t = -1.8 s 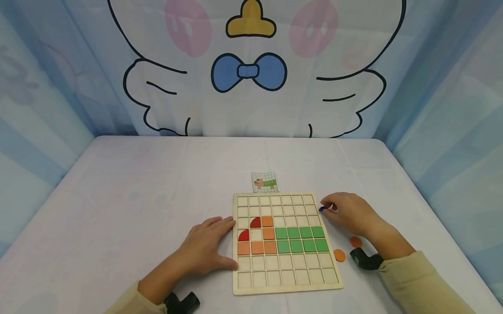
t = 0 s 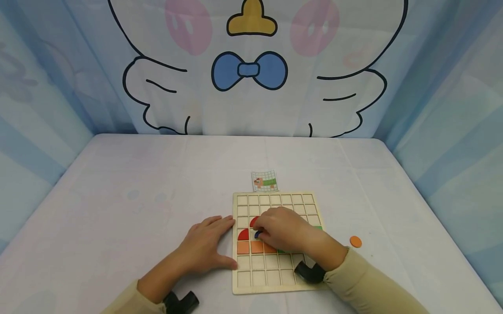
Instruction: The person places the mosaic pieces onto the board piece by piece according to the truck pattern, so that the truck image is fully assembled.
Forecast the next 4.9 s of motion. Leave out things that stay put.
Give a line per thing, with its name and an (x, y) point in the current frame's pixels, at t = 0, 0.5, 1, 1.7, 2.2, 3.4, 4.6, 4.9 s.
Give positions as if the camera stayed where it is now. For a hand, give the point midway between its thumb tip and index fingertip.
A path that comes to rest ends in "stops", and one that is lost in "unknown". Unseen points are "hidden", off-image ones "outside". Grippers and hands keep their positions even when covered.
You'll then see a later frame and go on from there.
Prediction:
right hand: (258, 231) (257, 233) (256, 234) (260, 226) (285, 221) (335, 225) (352, 237) (350, 237)

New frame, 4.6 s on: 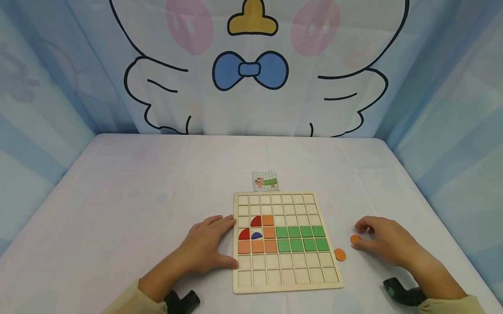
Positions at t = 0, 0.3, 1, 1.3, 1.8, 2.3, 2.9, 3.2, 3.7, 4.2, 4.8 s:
orange round mosaic piece: (356, 240) (355, 237) (344, 232) (332, 233) (313, 231) (289, 238) (269, 251) (264, 257) (261, 259) stops
right hand: (353, 237) (351, 237) (339, 231) (329, 230) (310, 230) (288, 238) (267, 252) (262, 254) (260, 258) stops

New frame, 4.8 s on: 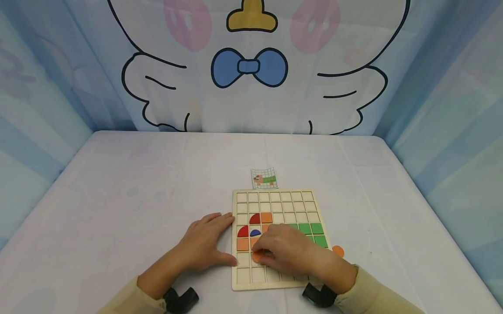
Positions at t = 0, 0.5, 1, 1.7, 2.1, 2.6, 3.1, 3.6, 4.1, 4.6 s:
right hand: (256, 255) (256, 255) (257, 258) (257, 257) (261, 254) (287, 242) (319, 242) (333, 245) (333, 247) (329, 246)

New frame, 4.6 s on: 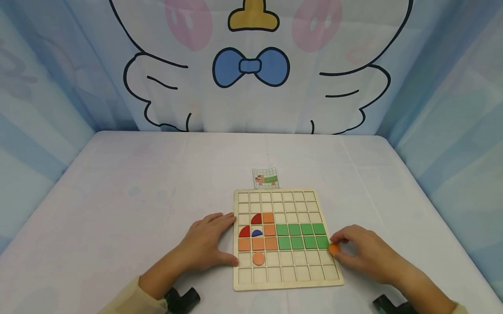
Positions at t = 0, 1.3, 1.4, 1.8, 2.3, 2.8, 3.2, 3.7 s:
orange round mosaic piece: (334, 249) (317, 257) stops
right hand: (332, 247) (315, 254) (314, 254) stops

